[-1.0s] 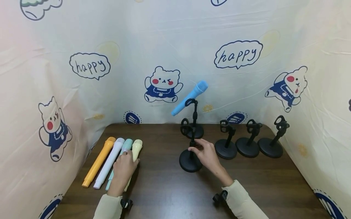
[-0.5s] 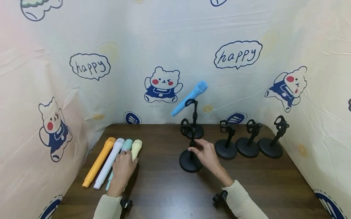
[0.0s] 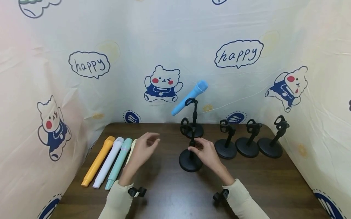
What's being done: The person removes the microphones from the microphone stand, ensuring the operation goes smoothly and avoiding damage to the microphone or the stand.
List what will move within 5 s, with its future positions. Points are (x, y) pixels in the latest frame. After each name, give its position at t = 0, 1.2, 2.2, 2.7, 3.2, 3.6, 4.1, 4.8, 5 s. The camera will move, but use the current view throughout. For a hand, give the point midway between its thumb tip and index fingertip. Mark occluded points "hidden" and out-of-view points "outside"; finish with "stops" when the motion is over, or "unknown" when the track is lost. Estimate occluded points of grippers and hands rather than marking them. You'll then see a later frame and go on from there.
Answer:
left hand: (154, 138) (182, 123) stops

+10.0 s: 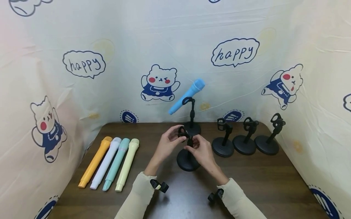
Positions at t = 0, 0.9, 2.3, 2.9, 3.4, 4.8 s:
black microphone stand: (189, 151) (195, 154) (228, 154) (246, 154) (258, 154) (270, 157)
left hand: (179, 132) (182, 132) (184, 119) (185, 113) (188, 109) (190, 106)
right hand: (183, 145) (189, 145) (227, 144) (246, 144) (261, 144) (273, 149)

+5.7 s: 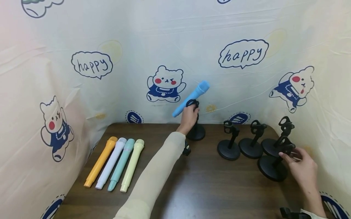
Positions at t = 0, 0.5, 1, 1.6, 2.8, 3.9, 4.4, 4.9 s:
blue toy microphone: (191, 99) (190, 99) (190, 102) (192, 111) (194, 127) (193, 127) (193, 127) (191, 131)
black microphone stand: (196, 121) (195, 122) (195, 127) (195, 137) (199, 151) stops
left hand: (194, 110) (194, 111) (194, 114) (194, 126) (197, 139) (191, 126) (189, 128) (188, 134)
right hand: (282, 152) (293, 153) (268, 151) (219, 148) (194, 145) stops

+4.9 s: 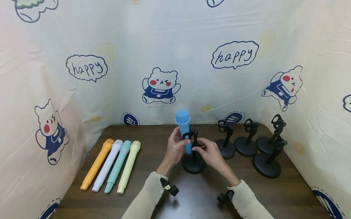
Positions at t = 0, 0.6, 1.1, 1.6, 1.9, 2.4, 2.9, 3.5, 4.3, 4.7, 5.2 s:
blue toy microphone: (185, 131) (186, 130) (186, 130) (185, 123) (183, 116) (176, 105) (166, 108) (156, 131) (150, 151) (148, 157) (144, 163)
left hand: (183, 134) (182, 131) (183, 123) (183, 114) (181, 106) (172, 94) (163, 95) (154, 116) (149, 137) (146, 143) (142, 150)

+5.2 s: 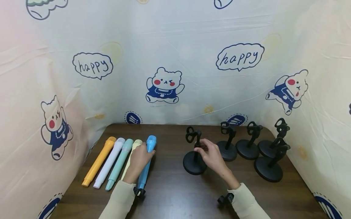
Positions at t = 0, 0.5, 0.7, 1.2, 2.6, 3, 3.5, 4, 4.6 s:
left hand: (144, 149) (144, 153) (142, 153) (141, 152) (187, 130) stops

